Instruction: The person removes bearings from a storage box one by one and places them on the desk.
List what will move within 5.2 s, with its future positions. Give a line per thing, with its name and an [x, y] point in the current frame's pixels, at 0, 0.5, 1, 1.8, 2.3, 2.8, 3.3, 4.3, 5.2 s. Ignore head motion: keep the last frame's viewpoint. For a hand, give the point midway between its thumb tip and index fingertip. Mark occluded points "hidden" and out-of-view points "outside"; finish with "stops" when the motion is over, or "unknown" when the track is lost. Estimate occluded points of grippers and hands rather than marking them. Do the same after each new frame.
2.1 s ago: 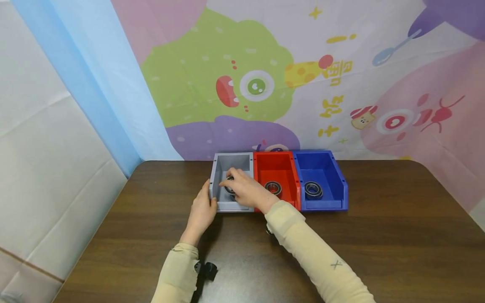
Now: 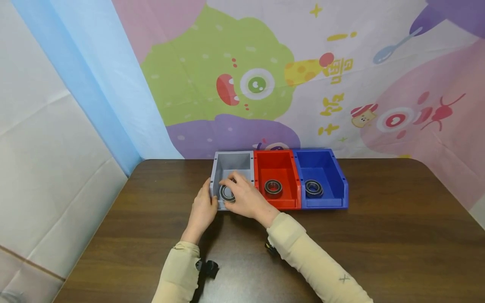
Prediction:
black and silver ball bearing: [228, 192] [225, 199] [224, 206] [226, 219] [227, 226] [227, 231] [226, 236] stops
right hand: [222, 190] [219, 196] [219, 202] [220, 216] [222, 223] [223, 228] [223, 231] [222, 234] [221, 236]

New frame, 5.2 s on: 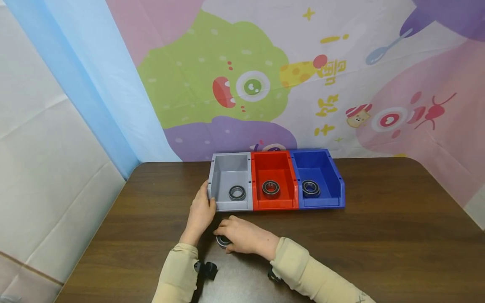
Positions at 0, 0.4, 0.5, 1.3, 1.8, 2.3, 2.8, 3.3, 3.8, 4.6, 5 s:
right hand: [219, 238] [219, 238] [219, 237] [219, 237] [223, 225] [224, 217] [226, 207] [226, 204] [228, 199] [225, 198] [221, 197]

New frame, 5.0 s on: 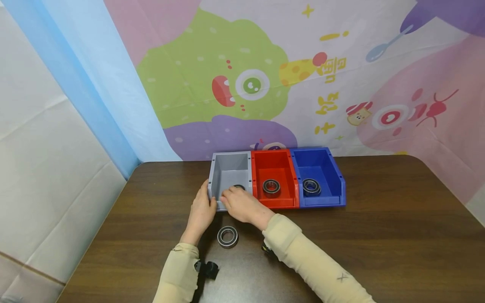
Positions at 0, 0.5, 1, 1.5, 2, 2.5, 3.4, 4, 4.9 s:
black and silver ball bearing: [238, 189] [238, 189] [238, 189] [238, 189] hidden hidden hidden hidden [228, 187]
right hand: [221, 196] [219, 195] [217, 194] [219, 191] [223, 190] [225, 189] [229, 190] [226, 190] [222, 186]

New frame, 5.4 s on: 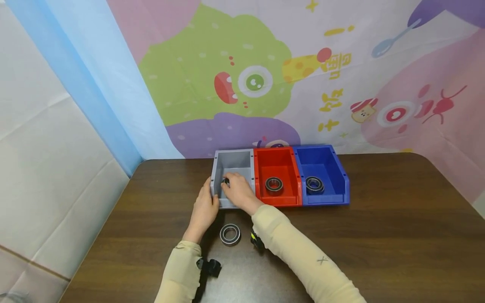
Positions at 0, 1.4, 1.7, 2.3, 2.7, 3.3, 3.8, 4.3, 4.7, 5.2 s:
black and silver ball bearing: [230, 182] [231, 183] [231, 185] [232, 194] [234, 200] [237, 210] [239, 214] [242, 219] [245, 222] [245, 226]
right hand: [222, 178] [221, 185] [222, 187] [224, 195] [226, 202] [230, 211] [231, 215] [235, 220] [238, 223] [239, 224]

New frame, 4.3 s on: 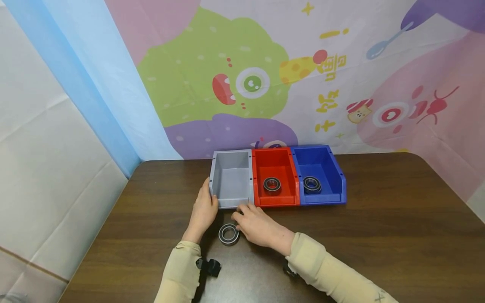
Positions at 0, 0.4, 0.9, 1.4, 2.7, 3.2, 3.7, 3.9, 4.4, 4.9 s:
black and silver ball bearing: [240, 219] [243, 222] [243, 226] [245, 228] [249, 227] stops
right hand: [233, 220] [236, 223] [237, 224] [238, 228] [243, 206] [249, 192] [257, 188] [259, 188] [262, 188] [264, 186]

